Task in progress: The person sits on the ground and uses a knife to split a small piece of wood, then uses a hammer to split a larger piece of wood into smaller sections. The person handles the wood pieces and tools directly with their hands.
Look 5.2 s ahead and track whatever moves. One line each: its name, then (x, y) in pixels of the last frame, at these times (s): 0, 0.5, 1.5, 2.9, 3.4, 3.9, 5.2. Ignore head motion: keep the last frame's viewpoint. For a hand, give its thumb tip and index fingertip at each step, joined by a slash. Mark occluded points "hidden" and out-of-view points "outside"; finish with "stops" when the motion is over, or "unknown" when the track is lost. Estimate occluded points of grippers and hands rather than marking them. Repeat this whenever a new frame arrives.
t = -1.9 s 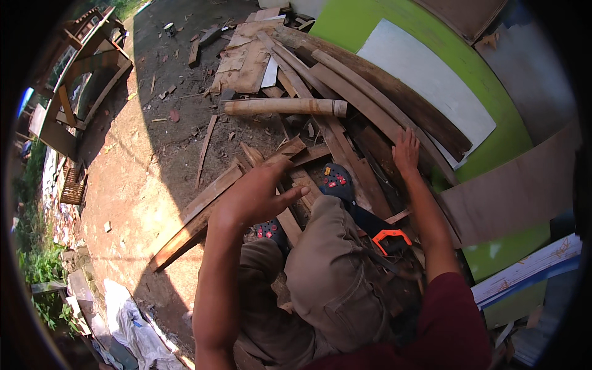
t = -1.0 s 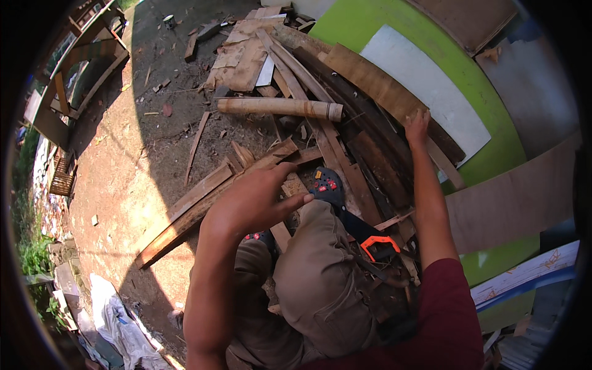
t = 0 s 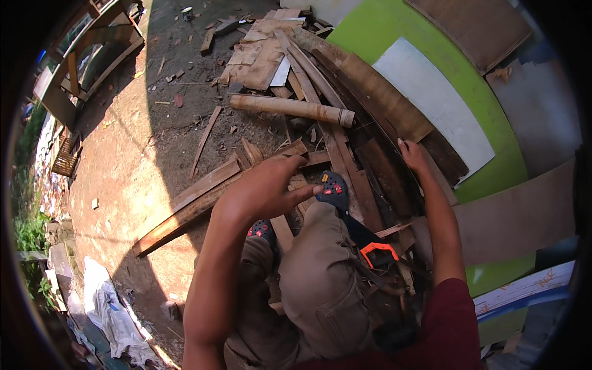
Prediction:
dark wooden beam: (372, 111) (386, 157) (201, 154) (154, 156) (161, 142) (183, 137) (150, 152)
claw hammer with wooden handle: hidden hidden hidden hidden hidden (403, 307) (429, 304)
left hand: (318, 191)/(303, 164) (324, 179)/(304, 155) (157, 165)/(169, 151) (108, 212)/(133, 164) (112, 182)/(146, 144) (131, 163)/(186, 127) (113, 192)/(160, 157)
right hand: (397, 139)/(402, 145) (392, 157)/(395, 153) (366, 178)/(381, 164) (352, 167)/(354, 179) (373, 235)/(376, 240) (381, 276)/(382, 279) (432, 284)/(428, 284)

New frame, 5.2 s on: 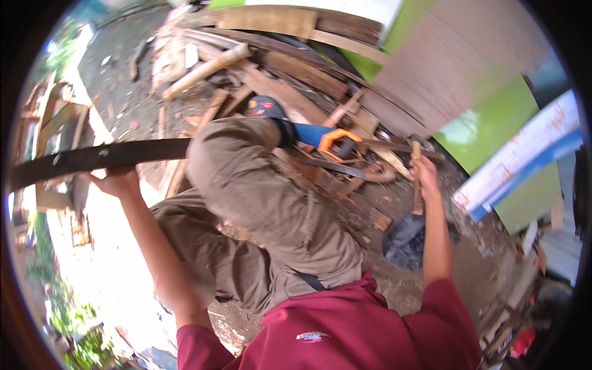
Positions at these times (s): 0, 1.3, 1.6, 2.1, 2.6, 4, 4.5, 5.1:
dark wooden beam: (111, 155) (157, 176) (149, 170) (146, 186) (136, 202) (115, 232) (108, 219) (109, 212)
claw hammer with wooden handle: (417, 176) (175, 217) (147, 201) (152, 194) (154, 198) (153, 203) (152, 214) (156, 212)
left hand: (82, 174)/(103, 144) (173, 197)/(188, 183) (169, 204)/(179, 185) (170, 214)/(179, 194) (173, 224)/(182, 203) (87, 245)/(95, 217) (82, 225)/(91, 201) (84, 211)/(96, 198)
right hand: (415, 155)/(411, 157) (192, 212)/(189, 194) (161, 205)/(165, 190) (150, 199)/(161, 197) (149, 211)/(159, 196) (155, 223)/(157, 206) (161, 222)/(165, 215) (165, 222)/(171, 220)

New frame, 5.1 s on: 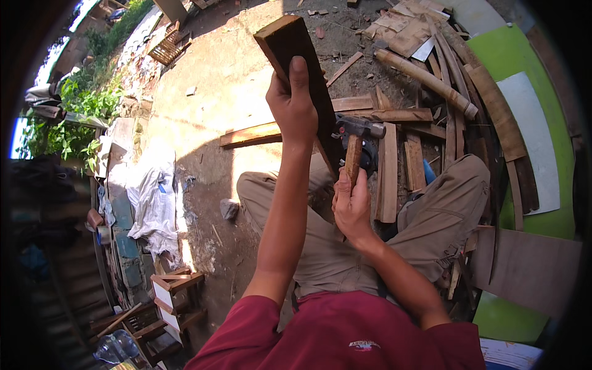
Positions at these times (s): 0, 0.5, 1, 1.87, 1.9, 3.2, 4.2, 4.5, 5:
dark wooden beam: (316, 102) (318, 112) (327, 118) (329, 118) (330, 118) (312, 112) (330, 112) (329, 116) (344, 120)
claw hammer with wooden handle: (352, 162) (355, 166) (375, 170) (381, 166) (380, 168) (392, 195) (360, 163) (360, 162) (377, 166)
left hand: (293, 61)/(308, 67) (306, 55)/(308, 63) (343, 75)/(334, 64) (346, 67)/(338, 68) (347, 66)/(338, 67) (305, 48)/(298, 52) (338, 47)/(330, 54) (336, 47)/(325, 52) (366, 52)/(344, 45)
right hand: (343, 175)/(340, 174) (351, 180)/(353, 183) (372, 182)/(374, 186) (383, 169)/(374, 177) (380, 169)/(370, 177) (393, 198)/(383, 207) (354, 163)/(350, 171) (353, 161)/(354, 175) (371, 166)/(372, 179)

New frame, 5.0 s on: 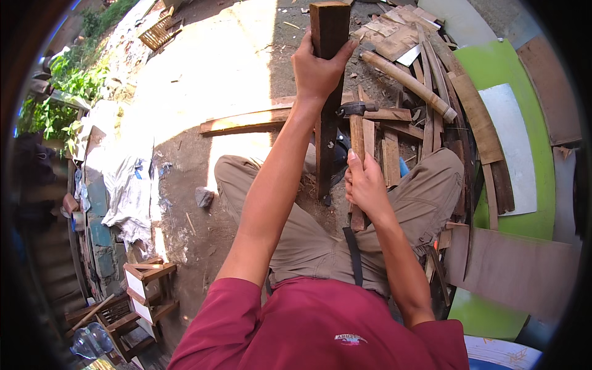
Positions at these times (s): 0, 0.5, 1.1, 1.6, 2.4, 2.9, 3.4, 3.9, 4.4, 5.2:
dark wooden beam: (329, 106) (357, 113) (320, 112) (334, 111) (314, 114) (321, 115) (321, 114) (321, 113) (323, 113) (298, 117)
claw hammer with wooden handle: (357, 153) (378, 166) (353, 169) (362, 167) (369, 162) (349, 162) (352, 165) (346, 163) (354, 157) (354, 190)
left hand: (357, 46)/(337, 38) (384, 61)/(367, 51) (332, 53)/(320, 52) (352, 61)/(344, 60) (318, 56)/(313, 59) (327, 60)/(323, 63) (327, 56)/(323, 63) (328, 55)/(324, 59) (330, 53)/(324, 58) (289, 47)/(284, 57)
right hand: (351, 152)/(351, 165) (372, 168)/(372, 180) (353, 165)/(341, 169) (355, 148)/(351, 154) (365, 160)/(358, 165) (349, 162)/(338, 169) (350, 168)/(341, 174) (342, 162)/(337, 170) (351, 160)/(347, 172) (349, 189)/(349, 197)

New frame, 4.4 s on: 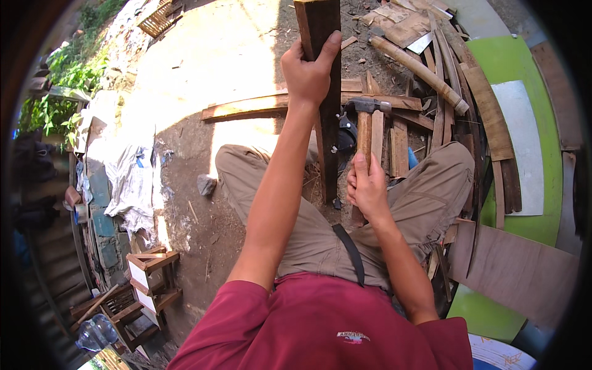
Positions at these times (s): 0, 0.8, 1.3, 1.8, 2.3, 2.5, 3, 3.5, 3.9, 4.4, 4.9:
dark wooden beam: (330, 102) (303, 106) (315, 112) (319, 112) (319, 111) (319, 110) (323, 111) (328, 118) (319, 115) (331, 108) (346, 106)
claw hammer with wooden handle: (363, 150) (361, 183) (342, 173) (351, 168) (352, 165) (348, 168) (344, 175) (350, 176) (348, 183) (353, 179) (363, 181)
left hand: (338, 37)/(332, 42) (292, 30)/(287, 40) (312, 35)/(307, 43) (316, 35)/(309, 43) (317, 36)/(311, 44) (316, 35)/(310, 43) (325, 31)/(315, 39) (338, 43)/(328, 48) (331, 41)/(315, 42) (347, 40)/(328, 40) (372, 43)/(352, 38)
right hand: (359, 152)/(355, 165) (356, 182)/(355, 190) (339, 166)/(334, 170) (345, 156)/(344, 159) (346, 152)/(350, 158) (343, 156)/(344, 161) (341, 166)/(340, 171) (349, 160)/(355, 171) (350, 170)/(349, 175) (347, 178)/(346, 186) (357, 181)/(358, 191)

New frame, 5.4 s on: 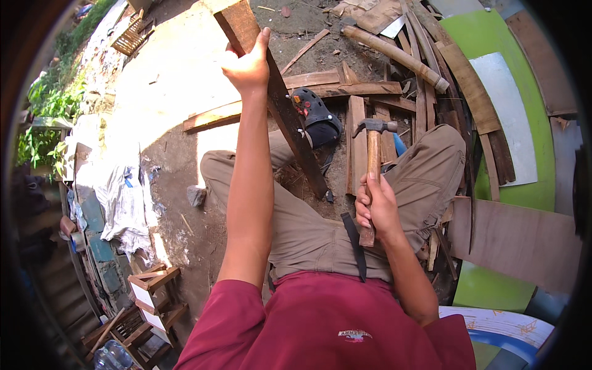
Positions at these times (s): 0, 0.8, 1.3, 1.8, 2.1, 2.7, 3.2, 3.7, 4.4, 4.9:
dark wooden beam: (280, 104) (311, 104) (283, 110) (288, 110) (285, 97) (300, 92) (297, 95) (299, 96) (316, 94) (310, 91)
claw hammer with wooden handle: (373, 171) (338, 166) (345, 176) (344, 165) (353, 172) (351, 171) (338, 190) (335, 163) (377, 92) (380, 77)
left hand: (272, 29)/(253, 38) (312, 31)/(296, 33) (273, 30)/(253, 40) (263, 38)/(254, 43) (271, 42)/(262, 47) (313, 38)/(281, 39) (309, 30)/(295, 33) (299, 26)/(298, 35) (279, 21)/(321, 45) (275, 21)/(314, 41)
right hand: (371, 174)/(362, 183) (337, 160)/(330, 173) (329, 182)/(333, 194) (335, 169)/(335, 176) (350, 173)/(345, 184) (357, 180)/(339, 186) (345, 196)/(329, 191) (337, 180)/(326, 147) (378, 70)/(370, 79) (386, 46)/(378, 49)

